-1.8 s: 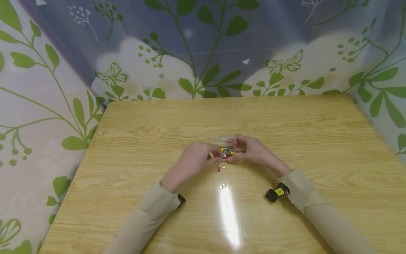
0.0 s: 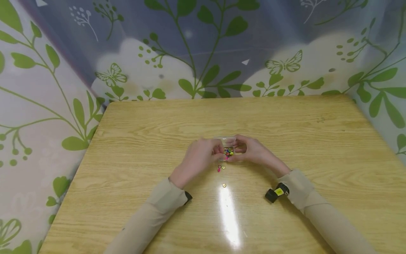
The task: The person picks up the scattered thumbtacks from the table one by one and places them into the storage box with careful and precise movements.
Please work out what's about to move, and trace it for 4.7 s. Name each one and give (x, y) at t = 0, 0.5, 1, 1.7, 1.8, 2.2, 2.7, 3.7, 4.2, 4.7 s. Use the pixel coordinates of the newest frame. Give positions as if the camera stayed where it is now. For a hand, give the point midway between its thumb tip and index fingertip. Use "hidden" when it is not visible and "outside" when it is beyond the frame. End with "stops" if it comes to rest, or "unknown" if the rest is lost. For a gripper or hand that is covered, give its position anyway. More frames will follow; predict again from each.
left hand: (223, 154) (224, 147) (225, 174) (221, 173) (219, 169) (219, 160) (226, 146) (221, 165) (217, 166) (216, 150)

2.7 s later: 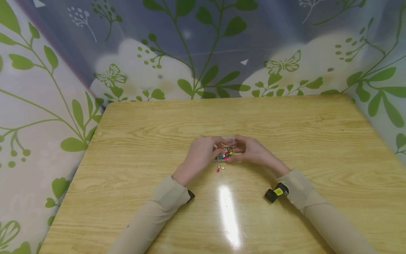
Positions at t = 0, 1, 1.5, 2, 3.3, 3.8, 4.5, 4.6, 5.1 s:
left hand: (226, 146) (220, 165) (216, 167) (215, 150) (222, 164) (216, 150) (219, 147) (218, 151) (219, 164)

